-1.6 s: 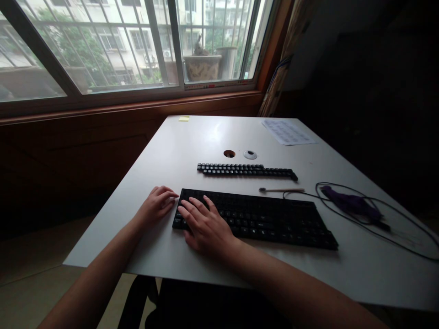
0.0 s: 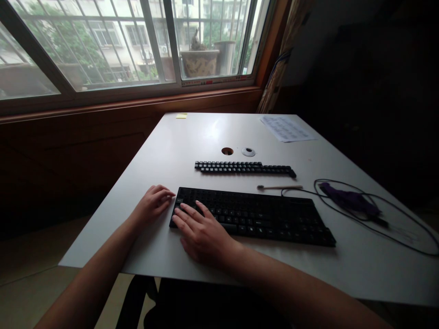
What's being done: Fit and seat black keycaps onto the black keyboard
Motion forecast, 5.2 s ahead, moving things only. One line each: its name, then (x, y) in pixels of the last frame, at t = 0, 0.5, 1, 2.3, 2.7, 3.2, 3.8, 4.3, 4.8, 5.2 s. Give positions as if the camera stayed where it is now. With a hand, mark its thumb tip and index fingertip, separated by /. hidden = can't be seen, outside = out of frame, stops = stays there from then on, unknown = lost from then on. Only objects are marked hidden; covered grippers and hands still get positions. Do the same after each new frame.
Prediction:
black keycap: (202, 169) (202, 169) (202, 169) (202, 172) (197, 179) (190, 198) (188, 203) stops
left hand: (170, 199)/(175, 197) (170, 199)/(175, 197) (183, 179)/(188, 178) (202, 174)/(203, 174) (196, 182)/(196, 182) (189, 198)/(191, 198) (186, 206)/(187, 206) (183, 209)/(186, 209) stops
right hand: (182, 239)/(172, 220) (183, 243)/(168, 227) (183, 236)/(170, 228) (185, 264)/(174, 263) (185, 264)/(175, 264) (186, 265)/(177, 265) (187, 264)/(182, 264) stops

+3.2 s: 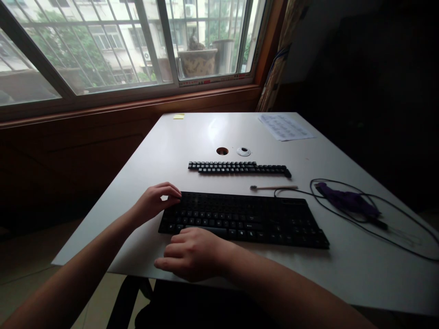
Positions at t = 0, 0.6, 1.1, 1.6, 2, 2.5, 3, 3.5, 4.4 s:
black keycap: (178, 199) (175, 205) (174, 205) (175, 206) (175, 205) (175, 206) (174, 207) hidden hidden
left hand: (179, 199)/(181, 199) (175, 207)/(177, 207) (172, 210)/(175, 209) (173, 210)/(177, 211) (173, 209)/(176, 211) (174, 208)/(174, 212) (171, 208)/(176, 210) (161, 192)/(165, 190) (182, 174)/(186, 172)
right hand: (171, 266)/(162, 266) (172, 265)/(167, 265) (171, 263)/(167, 265) (173, 262)/(169, 265) (172, 263)/(169, 265) (173, 262)/(170, 264) (174, 261)/(171, 263) (173, 239)/(166, 218) (173, 237)/(165, 222)

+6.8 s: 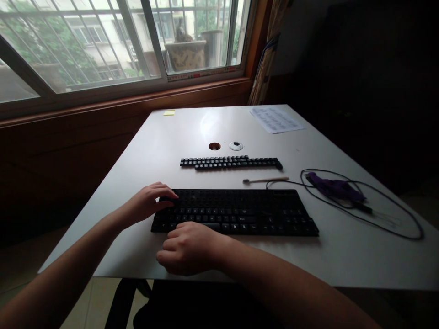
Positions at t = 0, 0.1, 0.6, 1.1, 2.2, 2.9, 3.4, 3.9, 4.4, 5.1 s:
left hand: (174, 203)/(178, 200) (175, 204)/(178, 200) (174, 204)/(180, 205) (174, 205)/(177, 205) (174, 206)/(176, 209) (152, 186)/(155, 185) (155, 189)/(158, 189) (157, 193)/(162, 186) (159, 195)/(166, 186) (159, 195)/(166, 186)
right hand: (167, 261)/(174, 261) (167, 260)/(174, 260) (168, 260)/(175, 261) (167, 261)/(175, 261) (167, 260)/(175, 260) (172, 234)/(163, 213) (173, 231)/(168, 206) (173, 231)/(170, 203) (173, 228)/(169, 200) (173, 227)/(167, 203)

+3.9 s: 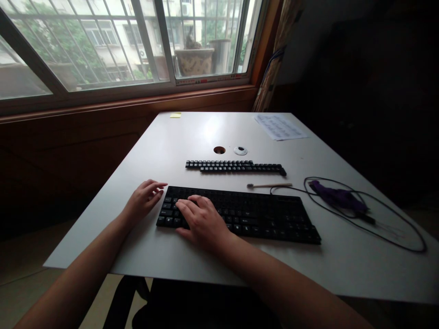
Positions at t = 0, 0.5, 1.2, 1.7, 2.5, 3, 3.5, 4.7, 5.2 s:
black keycap: (202, 169) (202, 169) (202, 169) (202, 169) (202, 169) (201, 169) (199, 174) (187, 197) (187, 198)
left hand: (162, 192)/(168, 187) (165, 194)/(172, 186) (164, 194)/(172, 186) (165, 195)/(173, 186) (174, 177)/(181, 175) (197, 171)/(202, 169) (195, 175)/(201, 174) (187, 199)/(186, 199) (186, 201)/(186, 203)
right hand: (178, 231)/(176, 204) (178, 228)/(175, 200) (178, 227)/(173, 203) (181, 227)/(171, 207) (178, 226)/(168, 207) (174, 258)/(164, 258) (173, 257)/(169, 257) stops

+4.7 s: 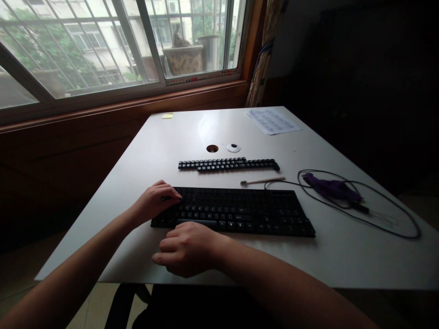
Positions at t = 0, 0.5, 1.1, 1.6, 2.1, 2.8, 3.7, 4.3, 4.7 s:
left hand: (179, 201)/(179, 201) (179, 203)/(179, 205) (178, 203)/(186, 200) (181, 203)/(184, 206) (181, 202)/(186, 203) (181, 202)/(182, 205) (180, 202)/(185, 205) (174, 198)/(182, 195) (163, 191)/(169, 189)
right hand: (165, 261)/(163, 261) (165, 263)/(164, 262) (167, 262)/(166, 261) (168, 262)/(168, 261) (168, 262)/(169, 261) (168, 263)/(169, 261) (168, 262)/(169, 261) (168, 260)/(169, 260) (167, 249)/(171, 251)

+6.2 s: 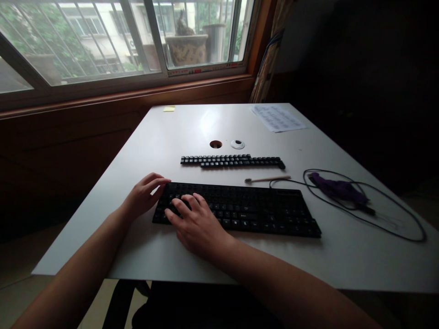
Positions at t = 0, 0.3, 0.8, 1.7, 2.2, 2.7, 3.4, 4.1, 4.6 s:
left hand: (164, 187)/(172, 183) (164, 187)/(172, 182) (164, 187)/(172, 181) (166, 187)/(174, 183) (166, 187)/(175, 183) (165, 187)/(175, 183) (165, 187)/(175, 183) (165, 187)/(176, 183) (191, 171)/(199, 166)
right hand: (177, 225)/(167, 212) (177, 225)/(167, 212) (176, 225)/(166, 212) (175, 223)/(166, 211) (175, 224)/(166, 211) (176, 223)/(166, 210) (175, 224)/(165, 209) (162, 261)/(152, 257) (161, 274)/(157, 270)

